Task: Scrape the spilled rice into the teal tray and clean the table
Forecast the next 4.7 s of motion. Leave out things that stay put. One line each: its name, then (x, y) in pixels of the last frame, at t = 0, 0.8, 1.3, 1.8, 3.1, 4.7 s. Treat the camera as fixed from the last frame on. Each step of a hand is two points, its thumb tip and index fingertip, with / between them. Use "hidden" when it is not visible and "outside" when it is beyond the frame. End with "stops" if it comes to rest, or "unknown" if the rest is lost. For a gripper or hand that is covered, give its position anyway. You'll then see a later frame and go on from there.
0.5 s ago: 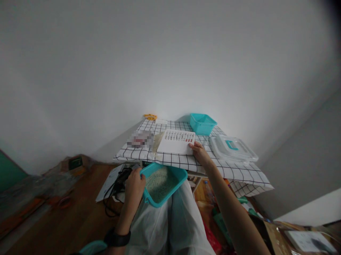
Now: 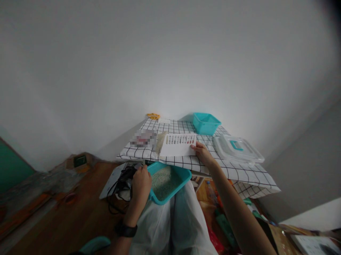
left hand: (145, 171)/(147, 169) (148, 170)/(150, 156) stops

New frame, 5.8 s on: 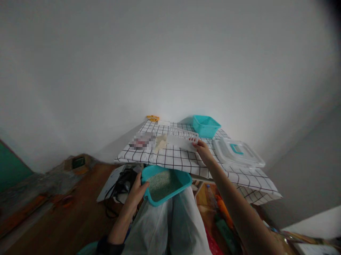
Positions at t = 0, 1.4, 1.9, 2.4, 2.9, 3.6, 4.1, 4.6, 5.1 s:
white slotted plastic divider: (182, 139) (173, 149) (173, 141) (174, 151) (172, 142) (175, 146) (170, 149) (168, 138) (167, 138)
right hand: (192, 141)/(190, 140) (184, 149)/(182, 148) (184, 143)/(182, 142) (185, 150)/(182, 148) (182, 143)/(181, 141) (185, 147)/(183, 144) (182, 149)/(179, 146) (177, 141)/(176, 139) (174, 139)/(174, 139)

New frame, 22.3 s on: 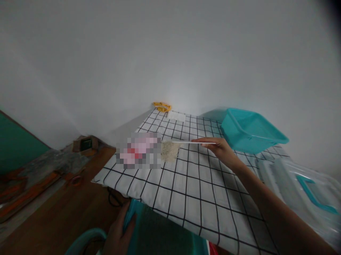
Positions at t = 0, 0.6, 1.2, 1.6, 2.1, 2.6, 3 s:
white slotted plastic divider: (191, 142) (196, 151) (178, 141) (186, 152) (172, 146) (165, 145) (166, 146)
pile of rice: (170, 150) (173, 156) (173, 156) (171, 160) stops
right hand: (199, 143)/(192, 143) (216, 149)/(196, 151) (205, 140)/(185, 139) (212, 147)/(191, 149) (195, 138)/(173, 143) (184, 134)/(166, 140) (184, 135)/(167, 141)

